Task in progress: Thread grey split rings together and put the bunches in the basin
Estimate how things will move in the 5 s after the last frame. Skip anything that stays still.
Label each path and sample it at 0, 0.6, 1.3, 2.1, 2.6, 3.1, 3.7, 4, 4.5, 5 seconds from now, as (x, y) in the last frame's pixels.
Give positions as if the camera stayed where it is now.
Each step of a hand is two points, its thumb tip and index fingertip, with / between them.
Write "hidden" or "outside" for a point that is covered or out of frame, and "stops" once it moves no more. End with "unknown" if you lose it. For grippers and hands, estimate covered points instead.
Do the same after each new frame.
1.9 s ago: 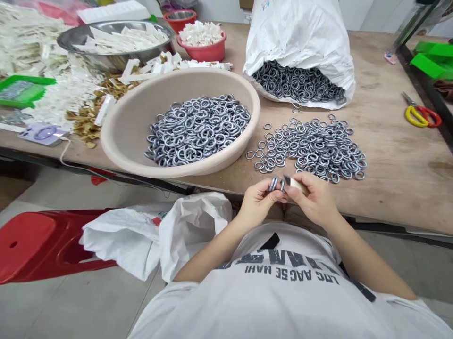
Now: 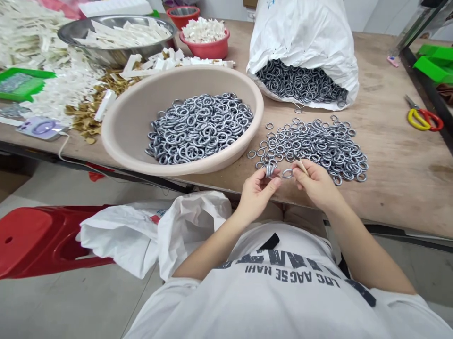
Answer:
small knife with white handle: (303, 168) (294, 178) (288, 177) (297, 175) (295, 182) (294, 180) (289, 179) (287, 185) (293, 187) (265, 168)
bunch of grey rings: (270, 170) (277, 183) (279, 192) (265, 176) (275, 179) (272, 180) (273, 184) (284, 191) (288, 185) (261, 182)
left hand: (279, 180)/(279, 175) (282, 181)/(280, 192) (280, 187)/(277, 198) (272, 179)/(270, 180) (288, 191)/(284, 182) (283, 186)/(276, 185) (282, 188)/(274, 188) (292, 203)/(288, 200) (283, 178)/(287, 188) (255, 171)/(264, 174)
right hand: (292, 168)/(290, 172) (285, 179)/(286, 174) (287, 180)/(291, 188) (287, 177)/(285, 178) (285, 186)/(283, 177) (284, 182)/(282, 179) (289, 183)/(292, 191) (276, 195)/(275, 180) (281, 186)/(282, 185) (259, 172)/(262, 168)

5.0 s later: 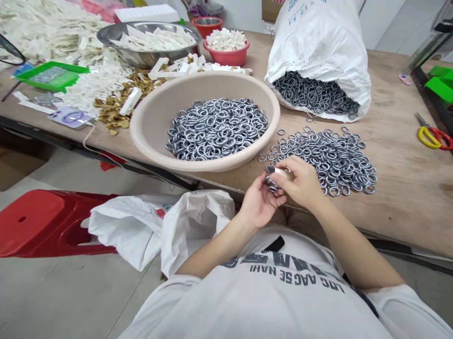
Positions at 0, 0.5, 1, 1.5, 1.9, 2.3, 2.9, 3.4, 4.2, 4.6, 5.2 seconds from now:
small knife with white handle: (278, 171) (285, 167) (307, 180) (295, 188) (296, 180) (286, 170) (306, 182) (302, 189) (294, 172) (309, 178) (309, 180)
bunch of grey rings: (273, 185) (259, 188) (284, 186) (286, 186) (288, 188) (264, 190) (284, 192) (293, 187) (275, 189) (286, 186) (288, 193)
left hand: (268, 173)/(276, 177) (265, 175)/(266, 174) (293, 183)/(289, 187) (291, 184)/(288, 187) (291, 191)/(289, 194) (266, 175)/(264, 184) (298, 192)/(297, 192) (297, 193)/(297, 192) (280, 178)/(278, 187) (296, 187)/(294, 189) (294, 180)/(290, 193)
right hand: (273, 175)/(275, 171) (277, 172)/(279, 172) (294, 179)/(294, 180) (294, 192)/(297, 200) (299, 182)/(298, 195) (287, 173)/(288, 169) (296, 187)/(297, 185) (304, 193)/(305, 199) (294, 176)/(297, 173) (302, 181)/(300, 185) (295, 184)/(297, 176)

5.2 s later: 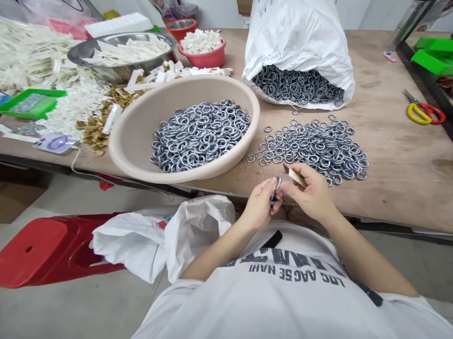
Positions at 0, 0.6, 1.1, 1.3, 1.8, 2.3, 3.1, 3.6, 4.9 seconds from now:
small knife with white handle: (294, 175) (280, 188) (284, 160) (276, 157) (284, 170) (288, 173) (283, 185) (288, 160) (301, 173)
bunch of grey rings: (275, 191) (273, 192) (265, 188) (256, 186) (272, 190) (272, 191) (273, 193) (263, 191) (281, 190)
left hand: (279, 178)/(278, 191) (277, 175)/(278, 186) (269, 178)/(270, 187) (260, 178)/(261, 179) (277, 171)/(279, 180) (279, 174)/(278, 188) (281, 179)/(277, 188) (270, 180)/(268, 193) (286, 178)/(285, 186)
right hand: (280, 181)/(283, 173) (276, 193)/(286, 194) (279, 165)/(285, 160) (278, 161)/(279, 157) (279, 175)/(283, 183) (276, 173)/(278, 171) (281, 190)/(286, 197) (282, 162)/(288, 163) (290, 173)/(289, 179)

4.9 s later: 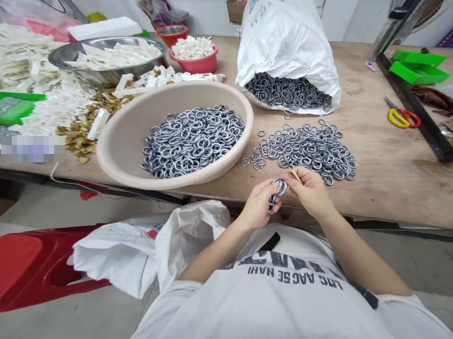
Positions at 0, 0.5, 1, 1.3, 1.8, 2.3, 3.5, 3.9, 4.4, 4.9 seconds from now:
small knife with white handle: (295, 175) (283, 190) (292, 171) (227, 118) (259, 124) (282, 117) (275, 171) (291, 170) (284, 193) (272, 170)
bunch of grey rings: hidden hidden hidden hidden hidden hidden (264, 178) (274, 184) (279, 188) (250, 187)
left hand: (281, 181)/(281, 188) (278, 181)/(275, 191) (278, 182)/(276, 192) (214, 125)/(206, 133) (204, 128)/(200, 139) (261, 169)/(265, 164) (262, 181)/(265, 181) (279, 191)/(279, 194) (283, 200)/(283, 201) (252, 189)/(260, 197)
right hand: (285, 176)/(284, 181) (280, 196)/(284, 202) (294, 170)/(289, 178) (225, 122)/(230, 130) (258, 129)/(260, 132) (281, 118)/(284, 119) (266, 176)/(263, 172) (283, 173)/(281, 177) (287, 197)/(293, 206) (275, 172)/(277, 169)

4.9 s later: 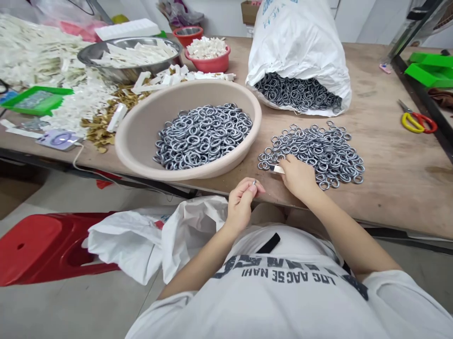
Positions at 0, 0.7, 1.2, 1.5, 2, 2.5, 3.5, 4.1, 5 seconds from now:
small knife with white handle: (277, 169) (288, 173) (291, 181) (293, 177) (287, 174) (290, 168) (282, 193) (286, 160) (294, 181)
bunch of grey rings: (254, 184) (275, 185) (279, 190) (275, 188) (281, 203) (256, 177) (273, 186) (257, 182) (275, 181)
left hand: (256, 186)/(263, 194) (277, 193)/(276, 187) (285, 200)/(282, 201) (278, 196)/(280, 199) (280, 209)/(283, 211) (262, 183)/(265, 182) (276, 193)/(276, 195) (263, 189)/(263, 190) (282, 188)/(284, 187)
right hand: (279, 171)/(281, 168) (277, 175)/(277, 179) (279, 184)/(278, 185) (286, 183)/(284, 186) (288, 178)/(291, 189) (283, 172)/(284, 177) (282, 197)/(286, 203) (280, 164)/(284, 160) (284, 179)/(281, 178)

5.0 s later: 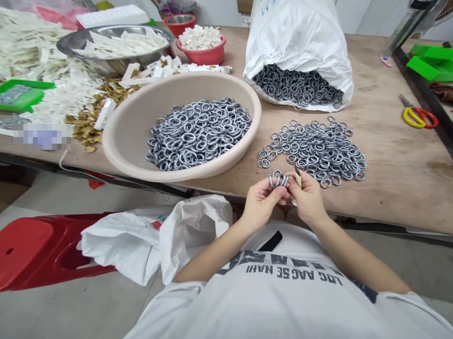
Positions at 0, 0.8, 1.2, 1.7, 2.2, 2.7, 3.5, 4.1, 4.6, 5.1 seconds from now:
small knife with white handle: (297, 180) (286, 190) (277, 176) (294, 178) (290, 185) (283, 190) (276, 156) (284, 172) (281, 190) (288, 168)
bunch of grey rings: (278, 181) (274, 184) (249, 179) (270, 184) (270, 186) (269, 186) (243, 175) (262, 182) (262, 184) (262, 194)
left hand: (286, 188)/(287, 186) (280, 194)/(279, 196) (256, 183)/(258, 184) (278, 192)/(276, 190) (280, 192)/(278, 193) (278, 194)/(275, 193) (251, 179)/(254, 179) (272, 190)/(273, 186) (275, 192)/(270, 191) (271, 199)/(268, 196)
right hand: (287, 178)/(283, 177) (284, 194)/(297, 204) (277, 180)/(281, 175) (282, 180)/(283, 186) (281, 181)/(282, 187) (281, 195)/(287, 204) (274, 161)/(276, 164) (275, 173)/(278, 186) (279, 191)/(282, 193) (287, 171)/(291, 185)

